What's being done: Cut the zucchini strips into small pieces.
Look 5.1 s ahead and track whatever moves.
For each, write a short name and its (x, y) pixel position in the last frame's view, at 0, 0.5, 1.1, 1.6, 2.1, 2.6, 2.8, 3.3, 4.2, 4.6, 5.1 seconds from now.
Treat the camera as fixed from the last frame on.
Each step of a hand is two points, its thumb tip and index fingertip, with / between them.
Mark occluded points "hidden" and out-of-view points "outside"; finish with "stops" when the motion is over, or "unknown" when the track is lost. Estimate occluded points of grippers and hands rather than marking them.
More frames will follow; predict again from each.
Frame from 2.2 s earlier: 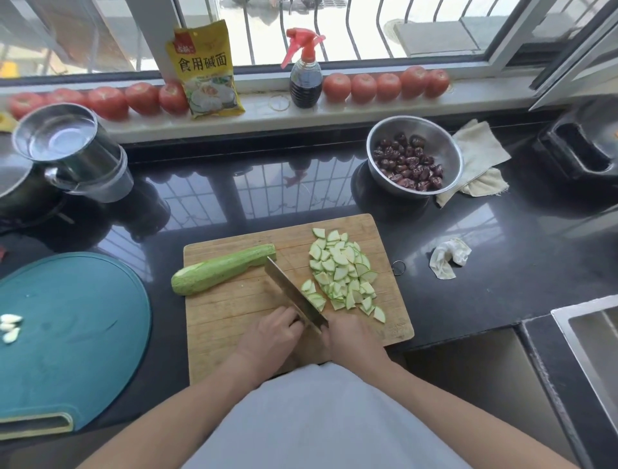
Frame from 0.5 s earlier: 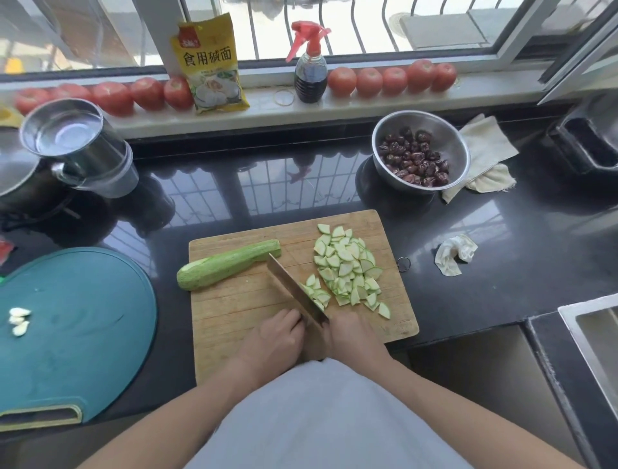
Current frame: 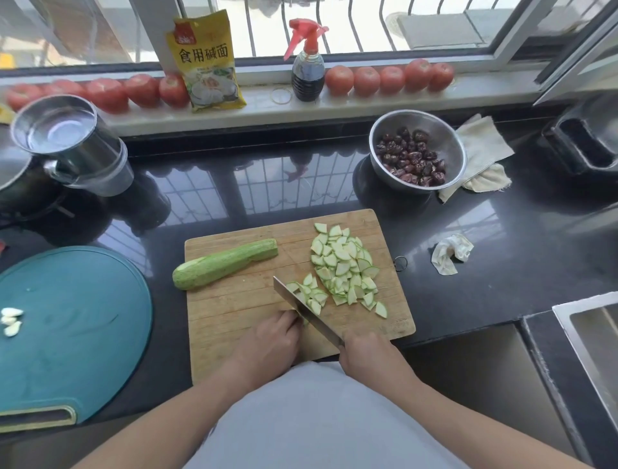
steel cleaver: (307, 311) (301, 295) (292, 303) (306, 312) (286, 293) (302, 313) (305, 316) (295, 315) (300, 303) (313, 309) (346, 297)
left hand: (287, 337)/(293, 332) (288, 341)/(292, 337) (288, 338)/(290, 338) (288, 341)/(291, 334) (293, 336)/(291, 338) (289, 345)/(291, 337) (291, 343)/(294, 335) (285, 345)/(284, 347) (200, 305)/(213, 297) (232, 268)/(249, 260) (380, 297)/(391, 280)
right hand: (351, 346)/(353, 354) (336, 330)/(339, 339) (332, 336)/(335, 345) (344, 343)/(346, 347) (325, 328)/(327, 336) (344, 343)/(346, 350) (346, 348)/(350, 355) (339, 346)/(341, 354) (341, 330)/(341, 336) (370, 332)/(369, 328) (415, 335)/(402, 326)

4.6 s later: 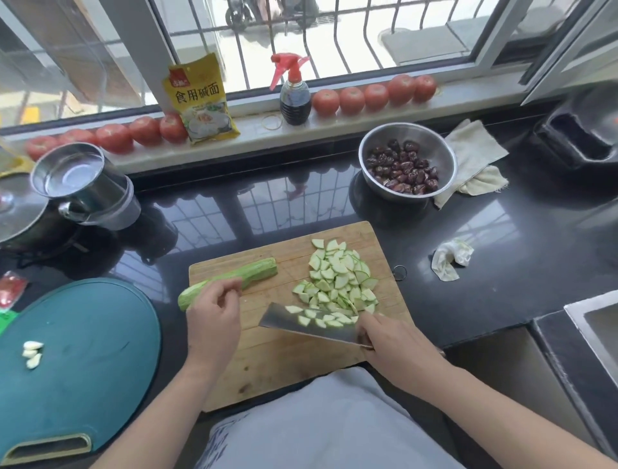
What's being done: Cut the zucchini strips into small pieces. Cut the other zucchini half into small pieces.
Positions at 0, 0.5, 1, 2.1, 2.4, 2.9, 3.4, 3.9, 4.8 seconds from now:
steel cleaver: (311, 324) (342, 309) (379, 313) (361, 312) (294, 314) (317, 287) (302, 291) (286, 286) (271, 278)
long green zucchini half: (228, 281) (228, 281) (228, 281) (233, 279) (230, 280) (258, 330) (247, 333) (275, 324) (284, 326)
pile of chopped zucchini pieces: (338, 282) (342, 270) (342, 269) (340, 281) stops
left hand: (229, 288)/(244, 280) (376, 307)/(388, 290) (376, 303)/(387, 289) (250, 280)/(236, 255) (226, 292)/(224, 276) (252, 348)/(252, 327) (253, 348)/(241, 315) (281, 333)/(279, 337) (280, 326)/(265, 289)
right hand: (369, 344)/(367, 340) (414, 344)/(399, 335) (434, 350)/(420, 339) (415, 368)/(406, 366) (327, 351)/(330, 355) (342, 328)/(349, 341) (333, 326)/(345, 341) (312, 311)/(316, 327) (296, 319)/(294, 319)

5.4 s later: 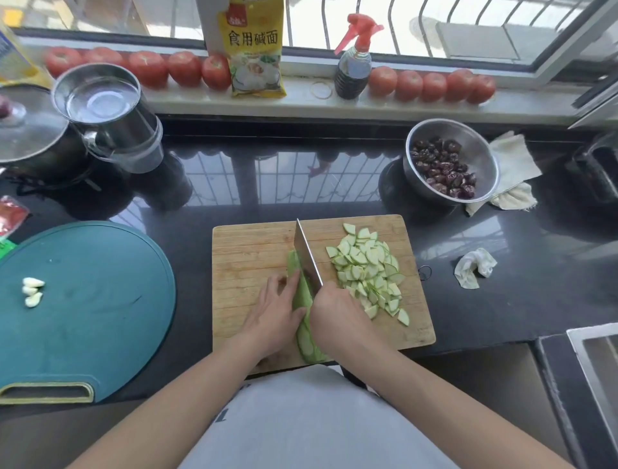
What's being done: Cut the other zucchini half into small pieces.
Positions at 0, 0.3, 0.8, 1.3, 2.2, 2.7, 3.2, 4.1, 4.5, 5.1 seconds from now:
steel cleaver: (308, 259) (305, 257) (309, 282) (311, 290) (321, 323) (286, 287) (284, 288) (361, 279) (335, 308) (349, 278)
long green zucchini half: (304, 308) (302, 304) (303, 308) (304, 309) (311, 324) (274, 276) (277, 275) (279, 270) (251, 289) (281, 302)
pile of chopped zucchini pieces: (368, 270) (368, 270) (368, 270) (368, 270) (368, 270) (368, 270) (368, 270) (380, 264) (376, 270) (376, 270)
left hand: (303, 306)/(296, 265) (309, 317)/(298, 266) (304, 322)/(298, 275) (308, 355)/(297, 300) (308, 366)/(298, 302) (267, 323)/(276, 275) (261, 325)/(275, 275) (292, 265)/(261, 246) (258, 301)/(236, 290) (270, 313)/(274, 292)
right hand: (328, 309)/(325, 300) (317, 312)/(321, 298) (327, 340)/(323, 326) (322, 359)/(324, 344) (336, 390)/(331, 377) (310, 338)/(305, 337) (310, 348)/(302, 329) (385, 316)/(387, 320) (372, 331)/(373, 332) (374, 317)/(377, 320)

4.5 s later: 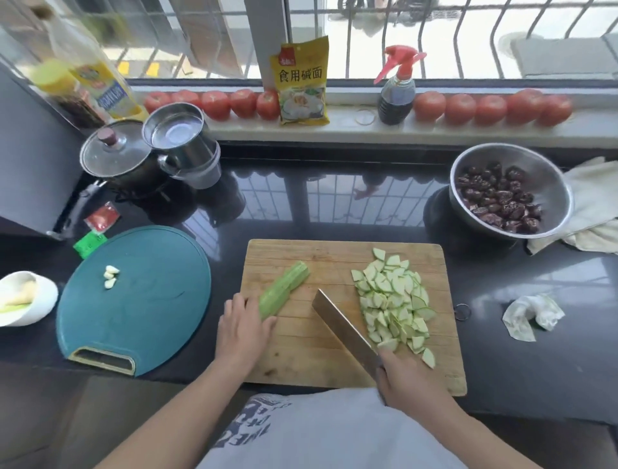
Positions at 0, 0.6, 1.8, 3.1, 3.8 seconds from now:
steel cleaver: (346, 333) (361, 304) (360, 311) (351, 324) (313, 338)
long green zucchini half: (270, 301) (296, 318) (297, 320) (296, 325) (287, 331)
left hand: (275, 313)/(258, 299) (284, 327)/(291, 307) (304, 329)/(298, 322) (296, 315)/(297, 310) (267, 345)/(266, 305)
right hand: (381, 365)/(382, 365) (383, 350)/(383, 353) (383, 357)/(388, 364) (402, 328)/(413, 333) (382, 361)/(373, 358)

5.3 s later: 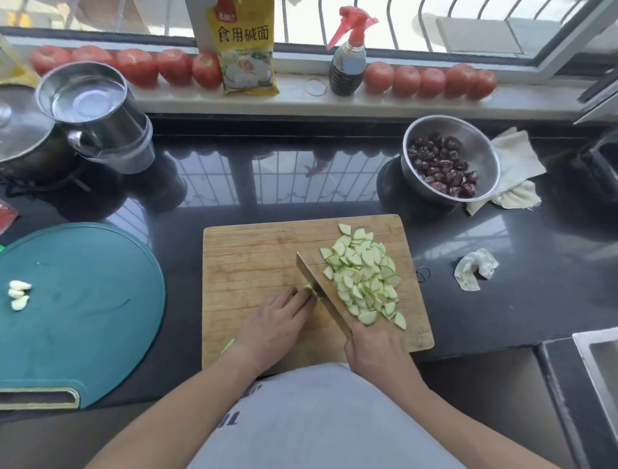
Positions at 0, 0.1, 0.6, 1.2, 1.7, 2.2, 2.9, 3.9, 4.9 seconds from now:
right hand: (355, 347)/(344, 325) (355, 338)/(342, 315) (349, 326)/(358, 338) (349, 334)/(348, 338) (351, 337)/(357, 344) (341, 325)/(344, 332) (342, 331)/(346, 338) (340, 329)/(344, 335) (345, 340)/(350, 345)

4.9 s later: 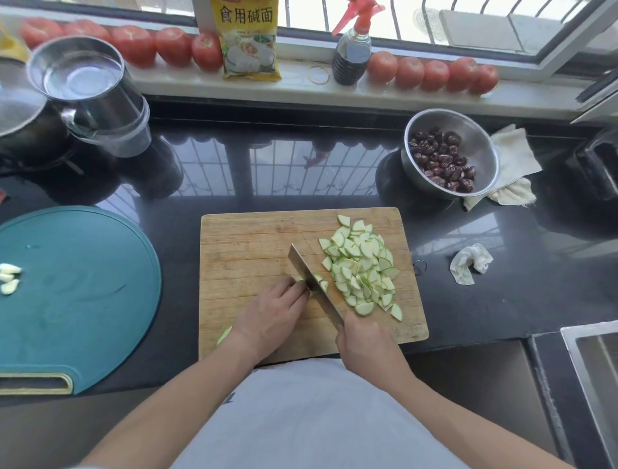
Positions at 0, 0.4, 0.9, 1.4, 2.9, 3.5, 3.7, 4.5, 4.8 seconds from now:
steel cleaver: (316, 287) (314, 273) (303, 275) (311, 288) (300, 283) (310, 293) (300, 284) (295, 273) (314, 271)
left hand: (292, 299)/(304, 290) (291, 299)/(302, 290) (292, 298)/(304, 289) (290, 298)/(302, 290) (287, 300)/(297, 295) (279, 310)/(295, 296) (282, 305)/(296, 294) (282, 307)/(295, 297) (282, 305)/(291, 297)
right hand: (344, 328)/(348, 334) (337, 311)/(346, 323) (333, 315)/(336, 322) (343, 329)/(347, 336) (338, 329)/(337, 332) (340, 334)/(346, 341) (332, 325)/(335, 331) (323, 310)/(329, 318) (338, 307)/(344, 318)

